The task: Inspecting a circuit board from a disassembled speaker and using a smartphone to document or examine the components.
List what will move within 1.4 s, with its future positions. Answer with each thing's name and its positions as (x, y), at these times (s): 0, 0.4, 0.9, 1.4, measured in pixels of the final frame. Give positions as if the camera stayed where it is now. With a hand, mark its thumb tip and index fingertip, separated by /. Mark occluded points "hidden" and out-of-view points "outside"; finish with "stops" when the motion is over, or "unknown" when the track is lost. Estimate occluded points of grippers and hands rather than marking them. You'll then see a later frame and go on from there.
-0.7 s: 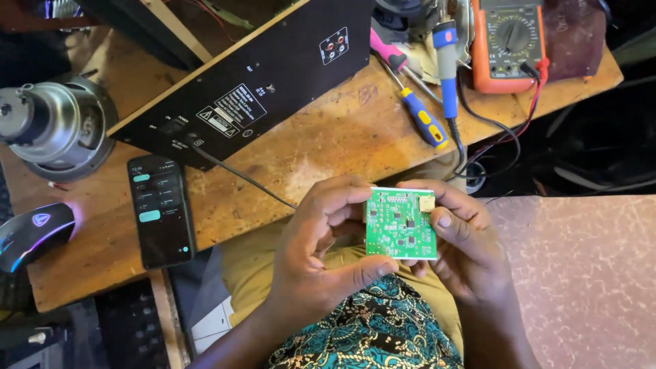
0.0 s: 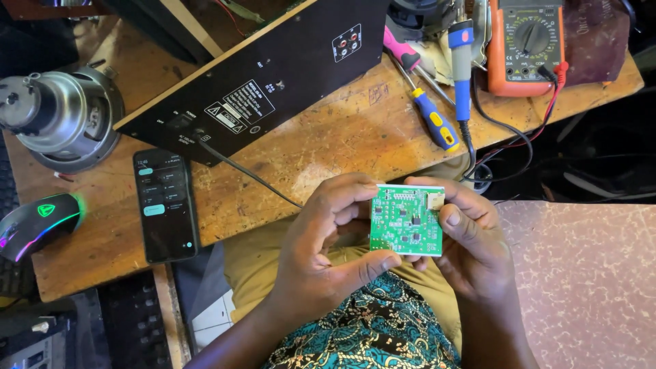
small green circuit board: (407, 220) (416, 213) (441, 121) (439, 72)
left hand: (397, 259)/(376, 193) (397, 254)/(385, 186) (437, 160)/(416, 77) (421, 106)/(419, 39)
right hand: (445, 213)/(410, 183) (456, 208)/(420, 178) (465, 145)/(468, 82) (438, 100)/(473, 43)

